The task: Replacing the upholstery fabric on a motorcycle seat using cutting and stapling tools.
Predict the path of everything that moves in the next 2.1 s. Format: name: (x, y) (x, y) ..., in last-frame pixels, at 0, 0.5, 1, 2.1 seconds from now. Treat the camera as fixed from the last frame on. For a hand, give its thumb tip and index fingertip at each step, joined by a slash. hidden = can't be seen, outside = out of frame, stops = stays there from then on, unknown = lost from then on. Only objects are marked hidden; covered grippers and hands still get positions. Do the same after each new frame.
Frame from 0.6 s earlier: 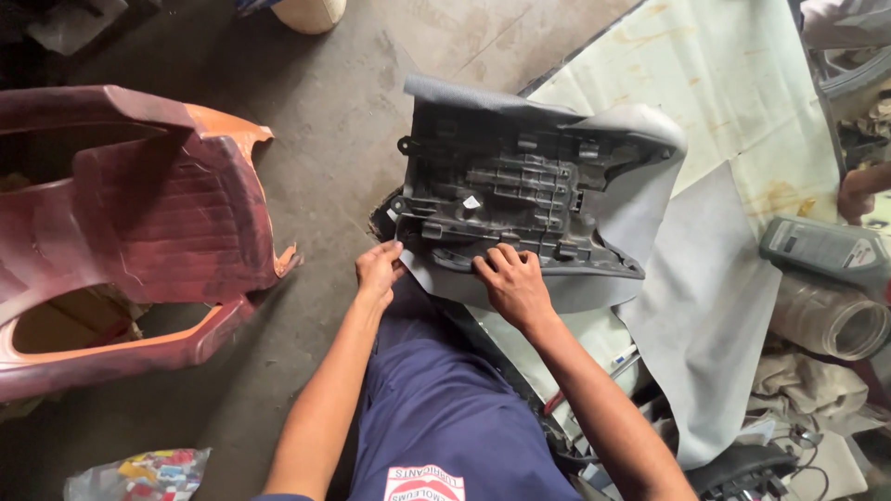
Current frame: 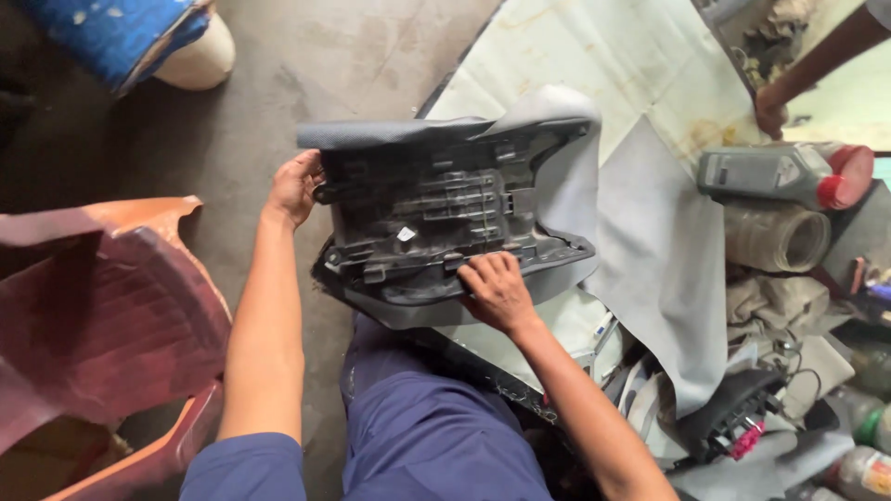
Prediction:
left hand: (311, 153)/(322, 150) (317, 154)/(322, 160) (329, 149)/(333, 147) (370, 233)/(366, 242)
right hand: (461, 296)/(464, 267) (469, 280)/(464, 272) (469, 280)/(472, 278) (475, 325)/(465, 308)

